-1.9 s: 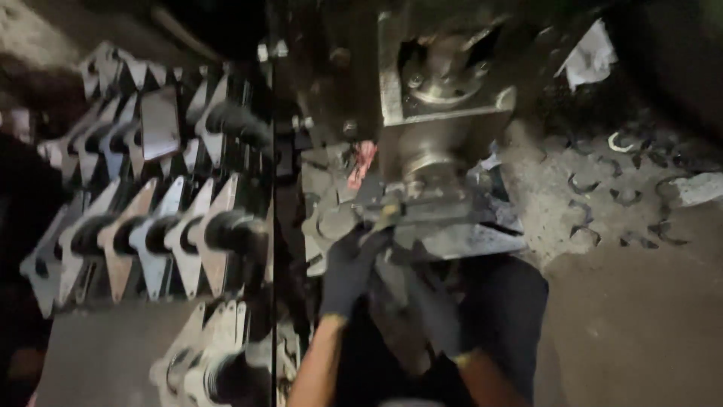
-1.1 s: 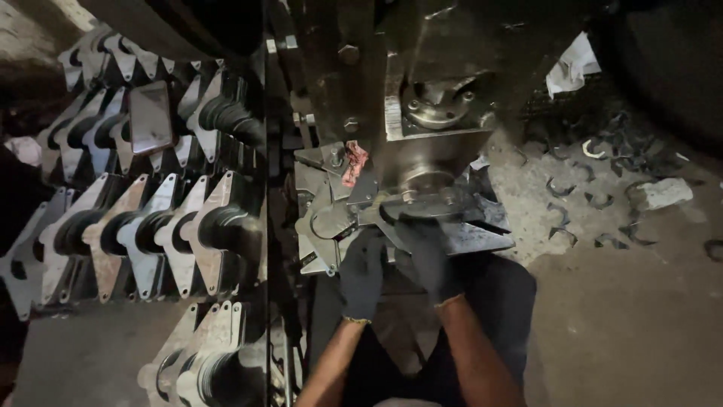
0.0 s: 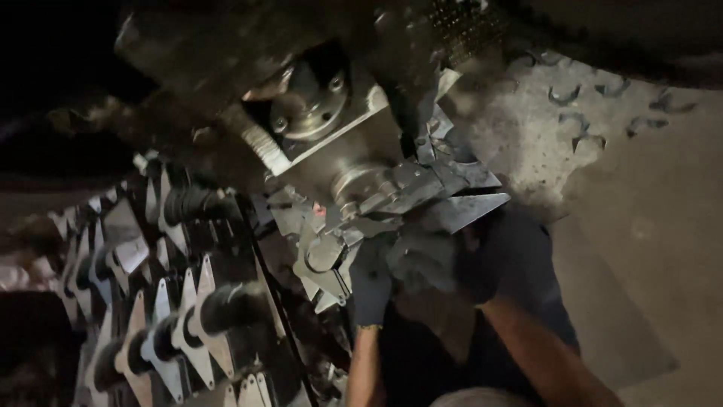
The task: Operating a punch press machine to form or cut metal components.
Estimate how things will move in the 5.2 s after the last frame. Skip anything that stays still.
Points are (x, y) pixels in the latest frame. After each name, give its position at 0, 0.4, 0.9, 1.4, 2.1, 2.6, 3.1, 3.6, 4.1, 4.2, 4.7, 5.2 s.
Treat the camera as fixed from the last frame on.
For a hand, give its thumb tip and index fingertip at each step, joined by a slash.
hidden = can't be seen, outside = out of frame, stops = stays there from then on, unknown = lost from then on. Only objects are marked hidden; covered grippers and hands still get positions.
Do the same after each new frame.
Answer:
grey metal bracket plate with yellowish tip: (378, 227) (400, 208) (399, 201) (398, 194) (393, 203) (384, 196) (383, 193) hidden hidden hidden hidden hidden
left hand: (386, 255)/(395, 236) (386, 254)/(393, 243) (389, 255)/(389, 246) (399, 216)/(413, 189) (373, 224)/(363, 224) (375, 222)/(363, 223) (324, 245)/(304, 235) (307, 254)/(306, 254) (310, 255)/(295, 253) (314, 257)/(311, 257) (299, 267)/(297, 274) (303, 282)/(298, 275)
right hand: (403, 256)/(397, 251) (407, 248)/(393, 233) (396, 244)/(389, 232) (423, 212)/(426, 190) (411, 204)/(407, 189) (411, 202)/(404, 186) (410, 196)/(414, 178) (488, 156)/(484, 148) (399, 270)/(396, 274) (401, 269)/(402, 274) (398, 276)/(395, 276) (401, 279)/(396, 275)

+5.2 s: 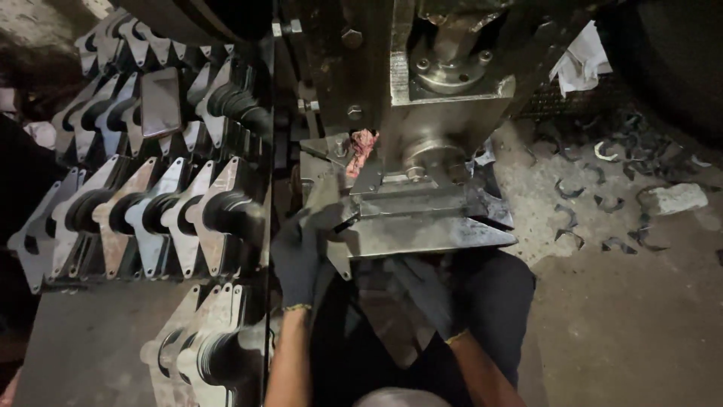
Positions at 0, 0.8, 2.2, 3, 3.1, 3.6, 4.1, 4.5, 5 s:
grey metal bracket plate: (322, 217) (377, 198) (407, 193) (427, 199) (432, 194) (448, 195) (426, 189) (417, 195) (422, 190)
left hand: (314, 220)/(309, 213) (375, 233)/(371, 221) (396, 229)/(397, 220) (386, 242)/(391, 236) (389, 241)/(395, 232) (407, 232)/(415, 216) (413, 206)/(405, 191) (386, 215)/(378, 213) (388, 206)/(381, 210)
right hand: (394, 267)/(388, 262) (397, 222)/(393, 221) (406, 242)/(396, 241) (409, 237)/(401, 223) (412, 238)/(404, 218) (415, 227)/(442, 199) (425, 218)/(442, 203) (431, 211)/(437, 193) (434, 205)/(441, 193)

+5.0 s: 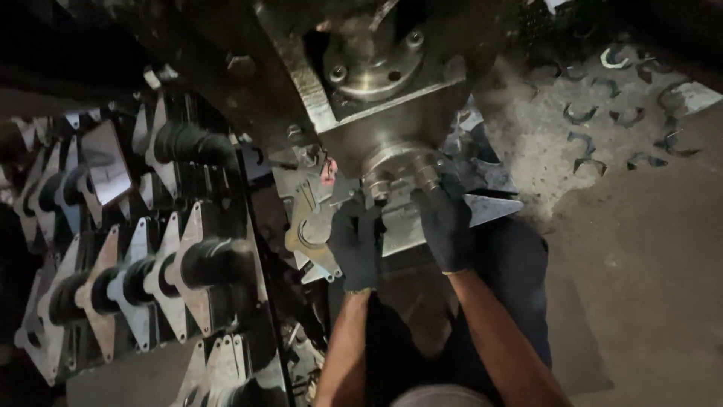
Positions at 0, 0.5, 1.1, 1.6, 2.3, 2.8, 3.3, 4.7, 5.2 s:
grey metal bracket plate: (398, 192) (394, 191) (393, 189) (383, 189) hidden hidden hidden hidden hidden
rusty brown metal bracket plate: (297, 241) (297, 241) (297, 241) hidden hidden hidden (363, 228) (374, 195) (360, 219)
left hand: (372, 213)/(366, 218) (370, 213)/(368, 220) (371, 214)/(367, 222) (310, 221)/(303, 210) (307, 238)/(301, 234) (291, 232)/(269, 220) (350, 246)/(344, 230) (364, 235)/(345, 212) (354, 220)/(361, 217)
right hand: (417, 199)/(421, 186) (415, 195)/(419, 185) (415, 197)/(419, 182) (418, 192)/(421, 186) (418, 245)/(415, 240) (378, 273)/(377, 278) (391, 261)/(390, 248) (395, 230)/(387, 218) (426, 220)/(403, 206)

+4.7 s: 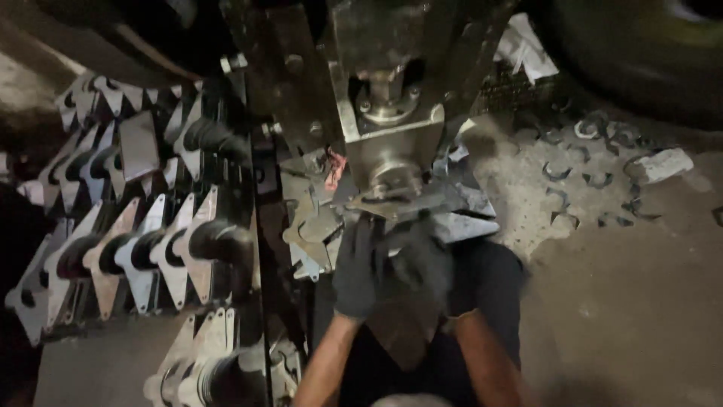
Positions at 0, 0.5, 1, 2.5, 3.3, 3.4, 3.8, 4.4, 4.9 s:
rusty brown metal bracket plate: (386, 210) (369, 233) (413, 211) (399, 211) (401, 211) (401, 209) (394, 215) hidden hidden
tan metal bracket plate: (296, 236) (296, 236) (296, 236) (296, 236) (296, 236) (296, 236) (296, 236) (334, 243) (364, 248)
left hand: (372, 248)/(357, 224) (361, 237)/(367, 235) (378, 260)/(383, 247) (376, 239)/(365, 228) (376, 232)/(373, 241) (374, 232)/(371, 239) (364, 231)/(358, 229) (298, 238)/(299, 232) (366, 246)/(367, 258)
right hand: (400, 248)/(393, 237) (430, 241)/(409, 227) (401, 243)/(392, 232) (417, 227)/(419, 209) (432, 221)/(431, 207) (417, 224)/(416, 205) (414, 220)/(420, 214) (482, 210)/(485, 203) (388, 266)/(377, 262)

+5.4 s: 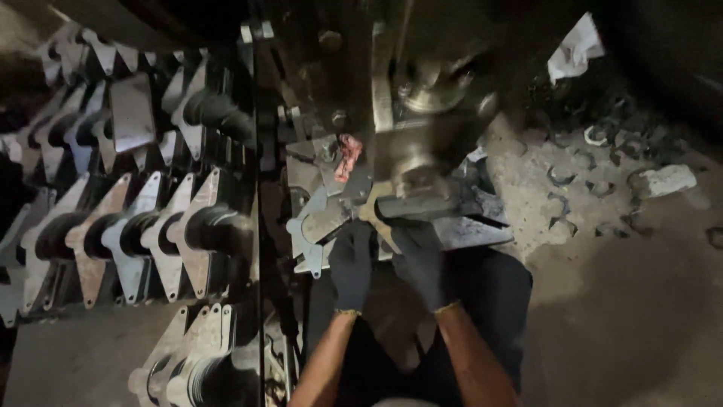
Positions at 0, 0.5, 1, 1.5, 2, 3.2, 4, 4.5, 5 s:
tan metal bracket plate: (371, 211) (402, 206) (418, 214) (422, 207) (421, 209) (413, 201) (411, 199) (397, 195) hidden
bluish metal bracket plate: (299, 228) (299, 228) (299, 228) (299, 228) (299, 228) (299, 228) (299, 228) (320, 215) (356, 238)
left hand: (365, 226)/(372, 233) (390, 215)/(373, 188) (383, 241)/(389, 233) (382, 254)/(387, 243) (398, 252)/(404, 238) (382, 221)/(374, 214) (385, 216)/(375, 209) (309, 216)/(286, 201) (335, 226)/(337, 231)
right hand: (394, 228)/(394, 236) (419, 215)/(408, 226) (404, 246)/(401, 247) (410, 241)/(405, 229) (406, 232)/(421, 198) (430, 215)/(438, 199) (432, 210)/(439, 195) (429, 202)/(446, 190) (426, 257)/(432, 239)

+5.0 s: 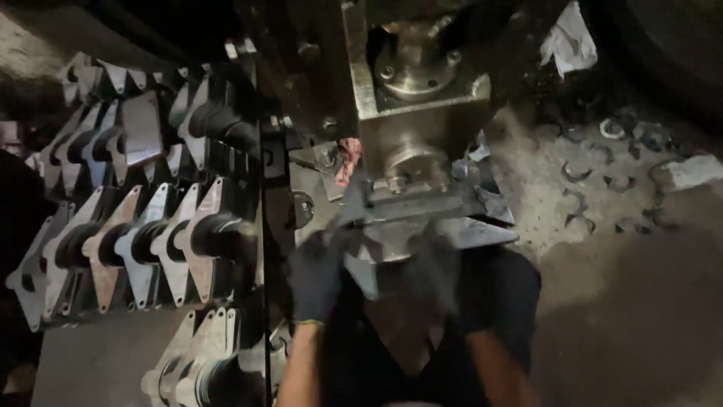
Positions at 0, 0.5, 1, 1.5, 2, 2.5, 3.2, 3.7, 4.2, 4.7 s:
bluish metal bracket plate: (354, 237) (373, 216) (381, 222) (393, 222) (419, 210) (421, 216) (413, 206) (408, 199) stops
left hand: (339, 229)/(341, 233) (364, 226)/(369, 240) (373, 246)/(365, 230) (392, 231)/(389, 218) (394, 236)/(400, 229) (396, 244)/(399, 233) (427, 223)/(444, 199) (389, 221)/(375, 206) (387, 213)/(380, 215) (387, 213)/(380, 210)
right hand: (431, 255)/(436, 237) (391, 230)/(386, 233) (405, 222)/(396, 230) (410, 240)/(411, 208) (428, 242)/(417, 236) (418, 242)/(413, 233) (439, 226)/(455, 203) (432, 218)/(434, 200) (428, 212)/(433, 198) (427, 212)/(432, 197)

